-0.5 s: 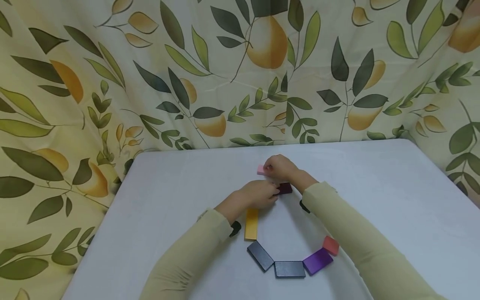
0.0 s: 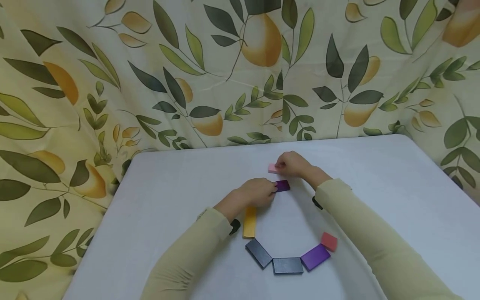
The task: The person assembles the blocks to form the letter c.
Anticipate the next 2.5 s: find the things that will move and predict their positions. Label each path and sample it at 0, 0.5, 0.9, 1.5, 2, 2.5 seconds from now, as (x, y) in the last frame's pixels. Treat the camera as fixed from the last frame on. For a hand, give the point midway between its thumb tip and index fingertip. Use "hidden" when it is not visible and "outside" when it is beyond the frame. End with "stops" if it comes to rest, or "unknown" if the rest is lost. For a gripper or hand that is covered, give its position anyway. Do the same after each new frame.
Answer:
light pink block: (276, 168) (293, 173) (297, 178) (297, 182) stops
right hand: (285, 169) (305, 173) (309, 179) (309, 183) stops

